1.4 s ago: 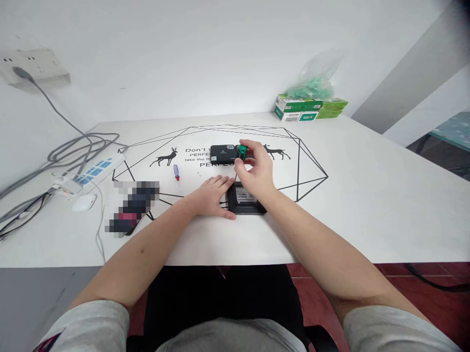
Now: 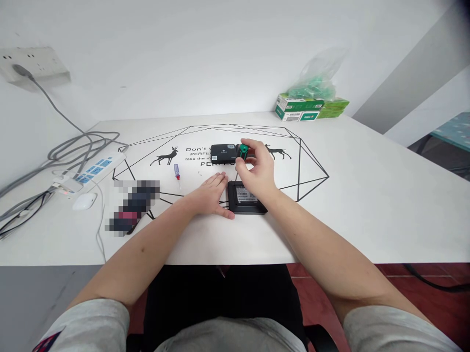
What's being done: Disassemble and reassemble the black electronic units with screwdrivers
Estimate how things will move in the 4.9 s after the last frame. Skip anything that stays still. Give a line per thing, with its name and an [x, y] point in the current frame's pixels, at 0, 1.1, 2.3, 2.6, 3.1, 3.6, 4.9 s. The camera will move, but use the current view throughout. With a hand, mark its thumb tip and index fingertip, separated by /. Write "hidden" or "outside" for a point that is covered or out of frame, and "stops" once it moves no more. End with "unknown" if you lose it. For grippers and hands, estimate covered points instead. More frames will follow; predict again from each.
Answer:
green and black screwdriver: [242, 155] [246, 154] [240, 158] [239, 157] [241, 155] [250, 151] [275, 176]
small purple and red screwdriver: [177, 172] [177, 172] [177, 172] [177, 172] [177, 172] [177, 172] [185, 158]
black electronic unit with white label: [246, 198] [246, 198] [246, 198] [246, 198] [246, 198] [246, 198] [224, 192]
left hand: [237, 220]/[228, 177] [237, 220]/[227, 179] [237, 219]/[228, 178] [237, 218]/[228, 178] [236, 218]/[228, 179] [232, 217]/[226, 180] [198, 151]/[190, 156]
right hand: [238, 161]/[238, 143] [242, 159]/[242, 139] [228, 162]/[235, 143] [234, 161]/[243, 138] [236, 160]/[243, 140] [247, 149]/[253, 129] [220, 212]/[210, 180]

